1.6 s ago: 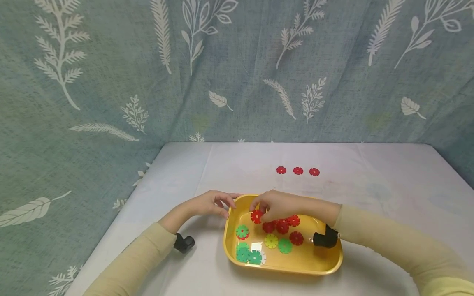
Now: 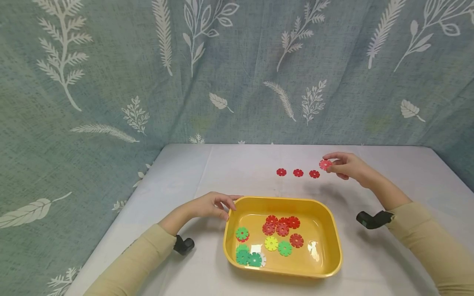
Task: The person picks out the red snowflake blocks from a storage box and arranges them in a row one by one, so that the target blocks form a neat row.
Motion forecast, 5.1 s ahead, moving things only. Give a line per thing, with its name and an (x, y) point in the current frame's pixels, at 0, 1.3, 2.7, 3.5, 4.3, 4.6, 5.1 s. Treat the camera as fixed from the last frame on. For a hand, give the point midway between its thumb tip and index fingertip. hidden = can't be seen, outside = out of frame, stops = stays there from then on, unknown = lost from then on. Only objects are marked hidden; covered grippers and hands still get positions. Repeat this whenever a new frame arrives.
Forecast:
red snowflake block: (325, 164) (333, 173) stops
right hand: (314, 164) (326, 172) (326, 170) (292, 164) (261, 207) (257, 220) (258, 231)

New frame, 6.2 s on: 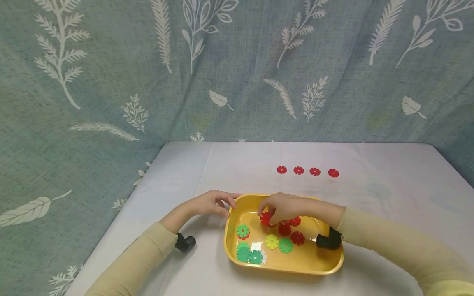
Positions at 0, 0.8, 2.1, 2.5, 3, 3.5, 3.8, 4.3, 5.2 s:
red snowflake block: (266, 218) (290, 189) (341, 162) (348, 162) (352, 163) (353, 168) (352, 172) stops
right hand: (255, 221) (279, 190) (328, 163) (336, 162) (340, 163) (343, 168) (342, 172) (342, 175) (342, 176)

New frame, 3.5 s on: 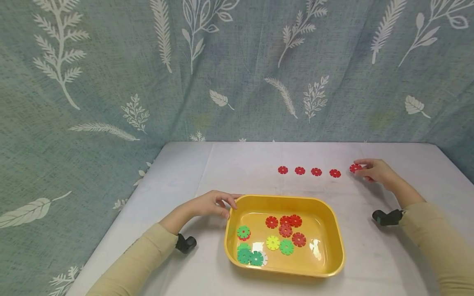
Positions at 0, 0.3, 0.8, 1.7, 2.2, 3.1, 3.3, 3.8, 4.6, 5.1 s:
right hand: (344, 168) (344, 172) (344, 176) (344, 176) (346, 172) (316, 167) (305, 177) (279, 196) (261, 213) (259, 223)

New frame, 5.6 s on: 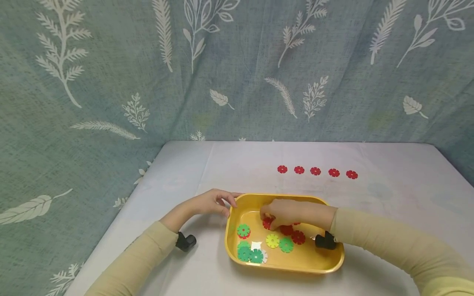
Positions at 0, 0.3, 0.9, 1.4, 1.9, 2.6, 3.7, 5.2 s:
red snowflake block: (268, 223) (270, 227) (266, 229) (266, 212) (285, 193) (333, 171) (373, 163) hidden
right hand: (258, 226) (259, 231) (255, 231) (255, 215) (275, 195) (323, 173) (361, 162) unknown

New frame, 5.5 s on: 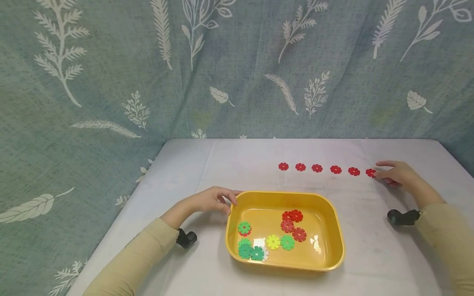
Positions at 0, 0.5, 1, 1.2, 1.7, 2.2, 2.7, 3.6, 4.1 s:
red snowflake block: (287, 226) (287, 226) (287, 226) (287, 226) (287, 226) (287, 226) (282, 229) (272, 226) (274, 209)
right hand: (366, 170) (372, 158) (349, 158) (334, 165) (289, 194) (272, 216) (272, 229) (263, 228) (264, 212)

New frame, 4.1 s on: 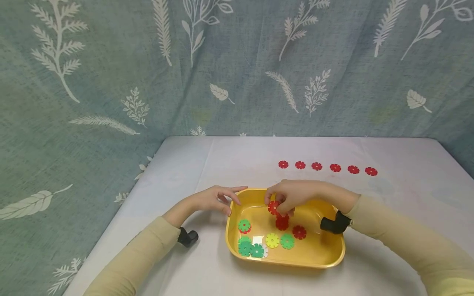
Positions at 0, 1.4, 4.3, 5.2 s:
red snowflake block: (274, 207) (379, 152) (389, 172) hidden
right hand: (264, 210) (364, 149) (386, 167) (330, 164)

